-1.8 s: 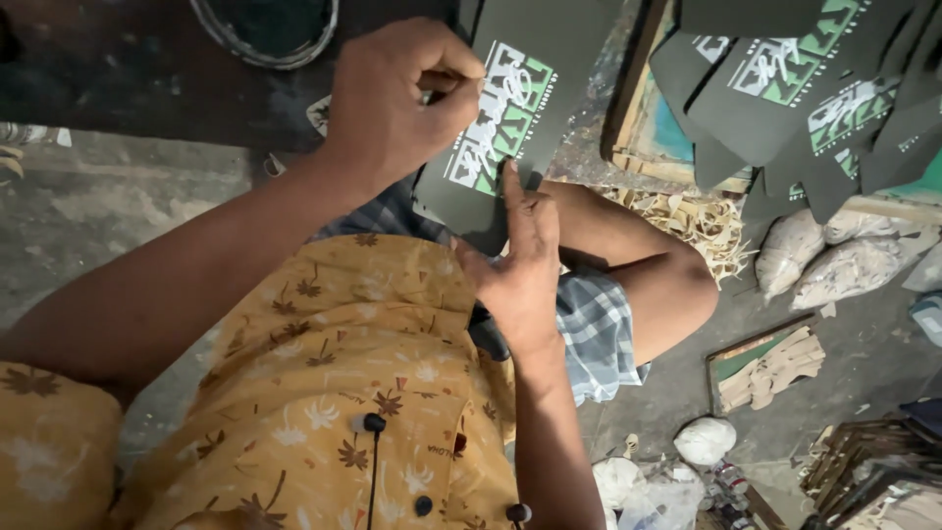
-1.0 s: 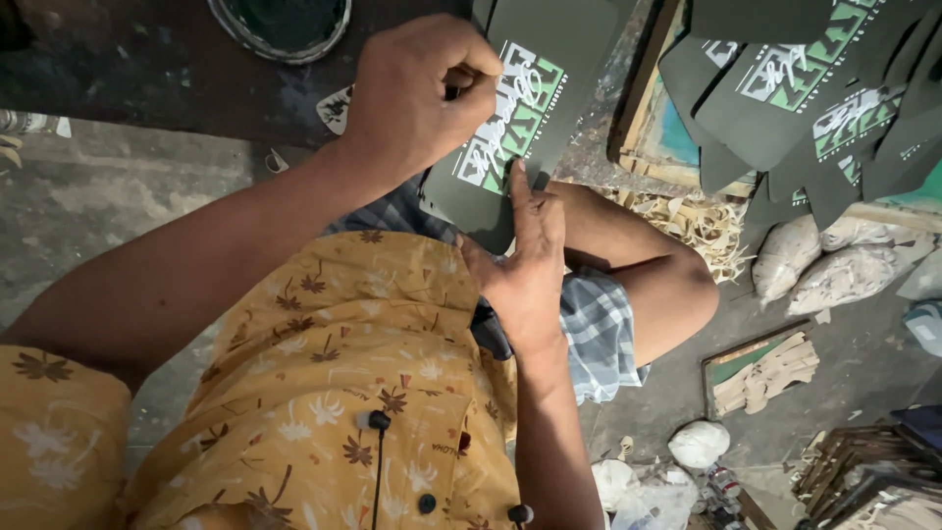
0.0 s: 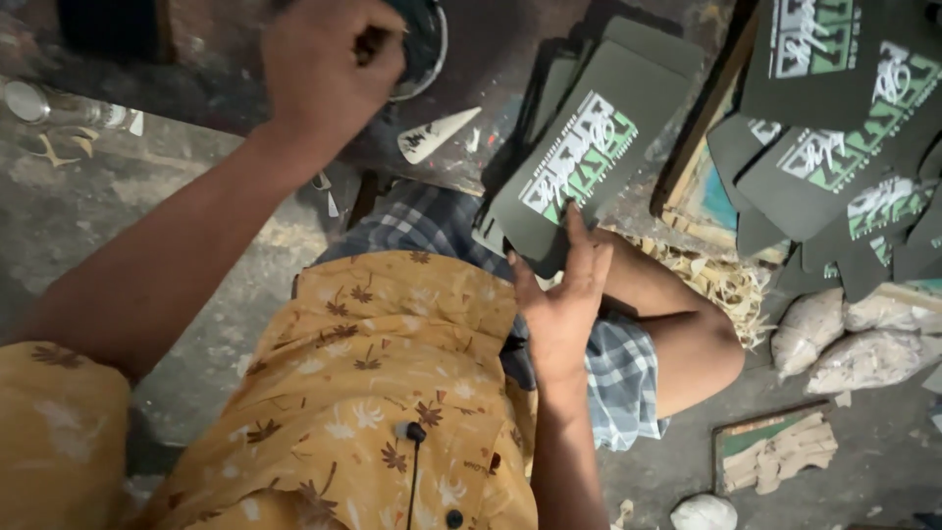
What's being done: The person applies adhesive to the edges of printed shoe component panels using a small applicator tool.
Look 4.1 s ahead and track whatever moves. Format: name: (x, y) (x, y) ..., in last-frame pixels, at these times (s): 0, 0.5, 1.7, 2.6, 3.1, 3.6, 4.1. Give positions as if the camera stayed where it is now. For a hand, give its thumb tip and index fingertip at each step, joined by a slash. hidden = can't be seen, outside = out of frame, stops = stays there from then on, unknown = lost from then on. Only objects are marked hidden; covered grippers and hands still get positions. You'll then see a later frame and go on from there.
thin applicator stick: (405, 34) (552, 167) (551, 165) (382, 38) (390, 42) (552, 160) (553, 152)
dark green printed panel: (583, 159) (600, 138) (604, 141) (592, 146) (584, 147) (598, 140) (603, 142)
left hand: (393, 36)/(391, 31) (544, 165)/(541, 161) (546, 161)/(541, 161) (371, 51)/(377, 45) (377, 45)/(376, 40) (545, 158)/(539, 155) (547, 148)/(539, 145)
right hand: (518, 260)/(575, 207) (515, 239)/(581, 188) (516, 239)/(583, 187) (516, 246)/(578, 194) (518, 249)/(577, 196) (515, 242)/(579, 189) (515, 240)/(581, 186)

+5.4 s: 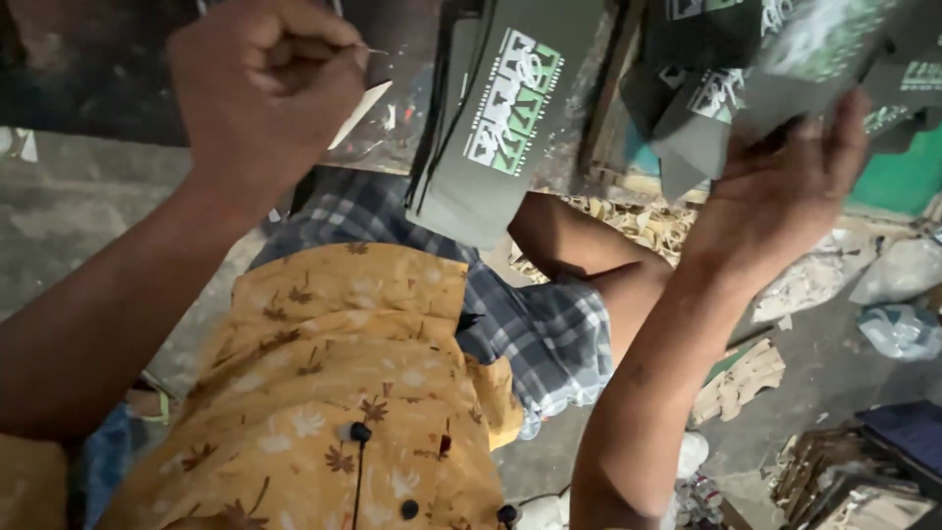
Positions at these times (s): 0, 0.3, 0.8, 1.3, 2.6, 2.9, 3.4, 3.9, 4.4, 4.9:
thin applicator stick: (369, 50) (338, 61) (273, 28) (370, 80) (466, 134) (466, 132) (467, 137) (424, 101) (280, 20) (459, 128)
dark green printed panel: (817, 37) (680, 47) stops
left hand: (353, 57)/(348, 51) (316, 57)/(312, 55) (259, 36)/(253, 31) (353, 80)/(352, 79) (459, 132)/(454, 132) (459, 130)/(454, 131) (459, 132)/(454, 133) (404, 99)/(401, 98) (261, 32)/(264, 25) (448, 122)/(442, 117)
right hand: (768, 133)/(804, 91) (519, 165)/(561, 139) (495, 191)/(540, 172) (486, 197)/(522, 153) (449, 217)/(502, 148) (450, 216)/(502, 147) (450, 216)/(502, 147) (454, 219)/(504, 153) (459, 220)/(503, 157) (453, 217)/(504, 154)

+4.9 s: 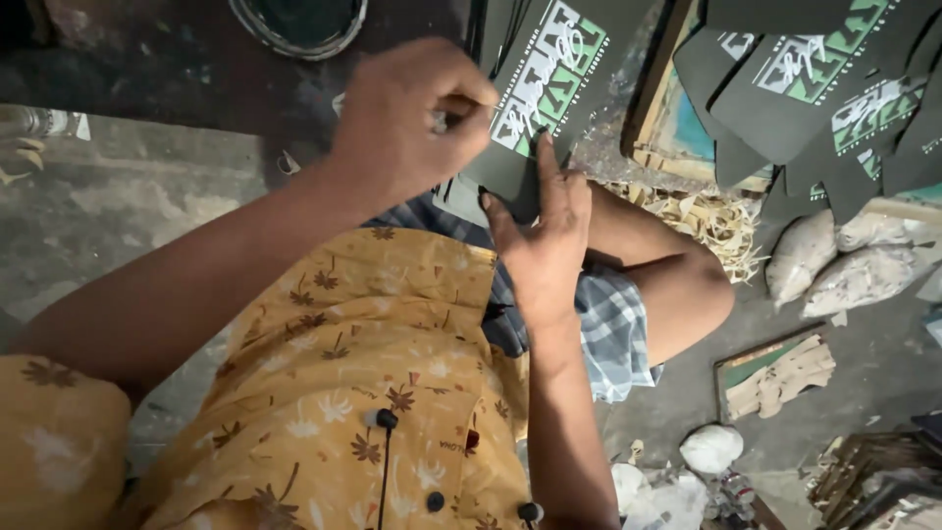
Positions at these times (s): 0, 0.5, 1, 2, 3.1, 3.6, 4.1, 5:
thin applicator stick: (497, 107) (509, 95) (512, 92) (517, 57) (537, 31) (539, 43) (541, 37) outside
left hand: (486, 101)/(478, 95) (502, 91)/(488, 90) (501, 89)/(491, 89) (507, 53)/(499, 60) (526, 30)/(515, 36) (527, 32)/(520, 43) (528, 27)/(525, 36) outside

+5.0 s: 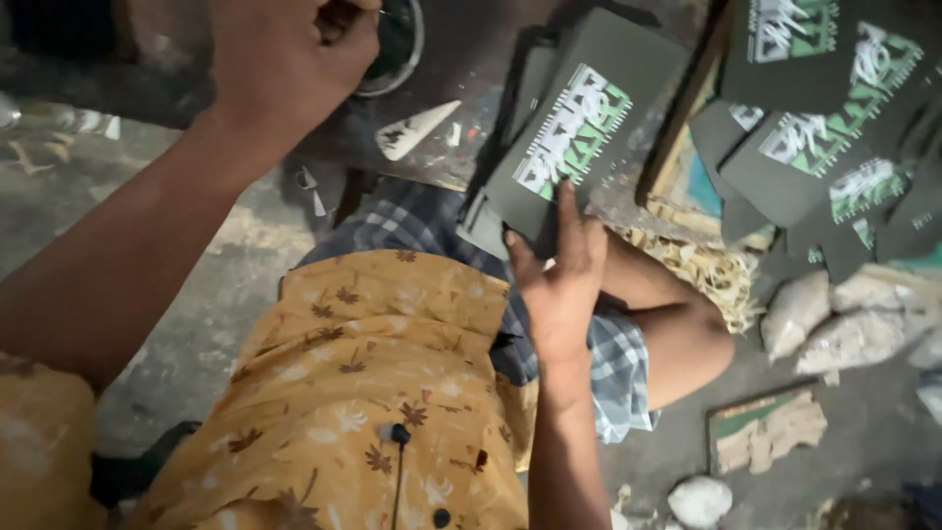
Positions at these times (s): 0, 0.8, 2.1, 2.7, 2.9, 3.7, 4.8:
thin applicator stick: (380, 12) (612, 98) hidden (356, 27) (363, 28) (435, 76) (529, 144)
dark green printed panel: (573, 134) (569, 146) (850, 88) (774, 83) stops
left hand: (372, 26)/(370, 22) (605, 96)/(602, 90) outside/(421, 3) (343, 34)/(339, 26) (346, 37)/(343, 32) (420, 80)/(415, 73) (523, 143)/(518, 141)
right hand: (513, 238)/(567, 183) (505, 244)/(562, 189) (850, 173)/(867, 149) (544, 213)/(584, 218) (545, 218)/(585, 211) (539, 210)/(602, 187) (501, 225)/(570, 170)

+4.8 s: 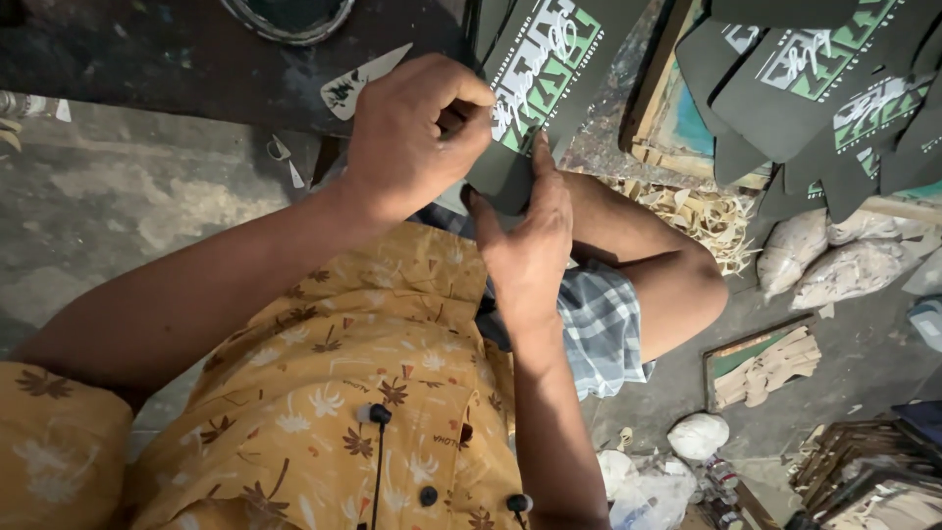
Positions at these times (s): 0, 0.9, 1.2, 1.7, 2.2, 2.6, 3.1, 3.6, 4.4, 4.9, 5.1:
thin applicator stick: (495, 107) (495, 107) (494, 104) (495, 81) (507, 52) (506, 61) (506, 52) (498, 87) stops
left hand: (488, 106)/(481, 104) (491, 107)/(482, 106) (486, 104)/(479, 102) (485, 78)/(477, 77) (499, 48)/(485, 57) (496, 59)/(482, 64) (495, 55)/(481, 59) (489, 84)/(478, 86) stops

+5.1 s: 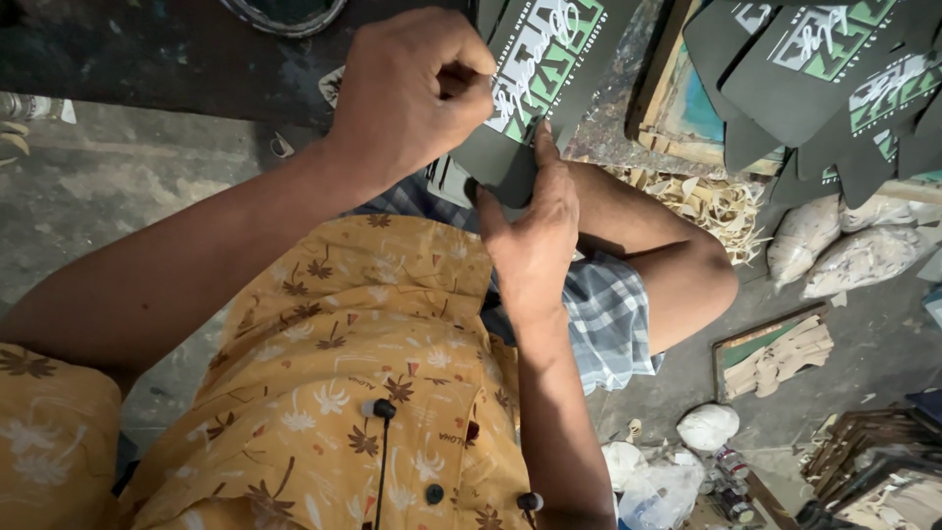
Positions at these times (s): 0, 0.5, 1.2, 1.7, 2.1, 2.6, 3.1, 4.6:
thin applicator stick: (495, 78) (489, 81) (342, 86) (343, 98) outside outside (394, 15) (581, 21)
dark green printed panel: (546, 66) (543, 69) (534, 74) (534, 74) (534, 74) (534, 74) (530, 65) (538, 95)
white triangular scrap with dark smudges: (333, 85) (333, 85) (365, 80) (365, 90) stops
left hand: (489, 72)/(474, 76) (480, 74)/(467, 76) (332, 89)/(325, 78) (329, 97)/(317, 87) outside outside (385, 29)/(376, 7) (580, 16)/(568, 14)
right hand: (481, 195)/(547, 126) (480, 195)/(545, 125) (363, 203)/(355, 122) (342, 189)/(347, 117) (333, 218)/(341, 142) (445, 270)/(443, 234) (498, 203)/(520, 160) (503, 228)/(513, 194)

